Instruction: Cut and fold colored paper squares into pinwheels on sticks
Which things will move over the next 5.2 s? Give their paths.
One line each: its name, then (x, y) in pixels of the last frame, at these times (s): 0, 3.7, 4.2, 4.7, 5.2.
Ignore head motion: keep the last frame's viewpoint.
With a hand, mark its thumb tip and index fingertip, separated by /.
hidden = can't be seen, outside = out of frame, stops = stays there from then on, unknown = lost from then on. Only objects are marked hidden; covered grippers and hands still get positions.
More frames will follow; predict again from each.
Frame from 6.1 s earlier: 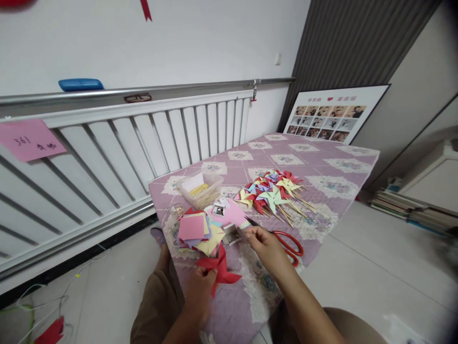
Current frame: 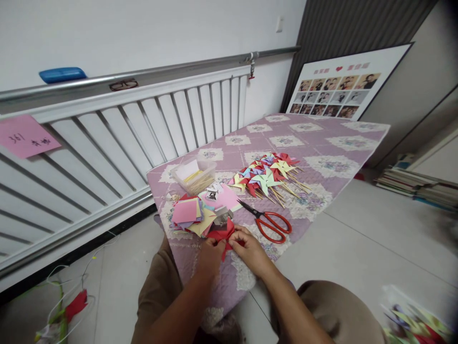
right hand: (231, 241)/(230, 246) (227, 247)/(226, 250) (228, 247)/(227, 249) (229, 246)/(224, 246) (236, 228)/(235, 234)

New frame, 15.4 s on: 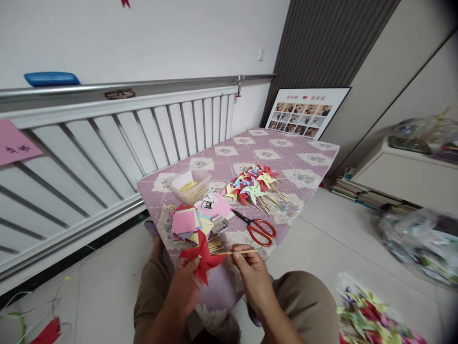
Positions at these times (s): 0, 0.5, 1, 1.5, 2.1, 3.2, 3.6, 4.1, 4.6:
red paper pinwheel: (202, 257) (199, 254) (197, 267) (196, 266) (197, 265) (195, 268) stops
single wooden stick: (235, 252) (231, 272) (215, 269) (209, 274) (211, 275) (211, 277) stops
left hand: (203, 256)/(198, 250) (195, 254)/(195, 251) (195, 257)/(201, 263) (195, 261)/(196, 262) (197, 254)/(195, 262) (193, 259)/(192, 268) stops
right hand: (234, 251)/(234, 251) (228, 257)/(224, 247) (214, 268)/(208, 276) (207, 273)/(201, 280) (209, 274)/(203, 282) (211, 279)/(201, 284) (212, 277)/(202, 284) (210, 279)/(200, 285) (210, 282)/(200, 286)

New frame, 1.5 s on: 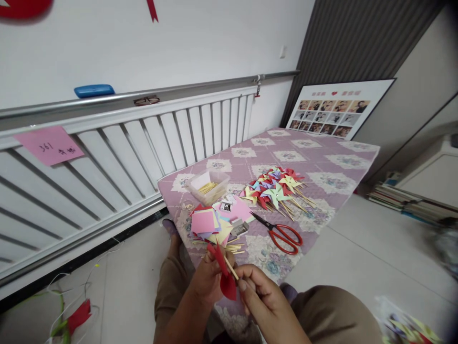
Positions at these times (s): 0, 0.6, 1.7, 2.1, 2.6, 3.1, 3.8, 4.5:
single wooden stick: (237, 278) (238, 279) (238, 282) (238, 282) (237, 282) (237, 283) (237, 284) (252, 290)
left hand: (222, 262)/(221, 264) (223, 256)/(220, 264) (220, 260)/(217, 269) (220, 264)/(220, 270) (220, 262)/(217, 271) (222, 263)/(217, 272) (220, 262)/(216, 269) (224, 259)/(223, 252)
right hand: (236, 277)/(229, 283) (237, 278)/(230, 285) (238, 284)/(228, 287) (239, 281)/(229, 288) (238, 284)/(227, 289) (238, 286)/(227, 289) (237, 286)/(226, 289) (243, 283)/(233, 283)

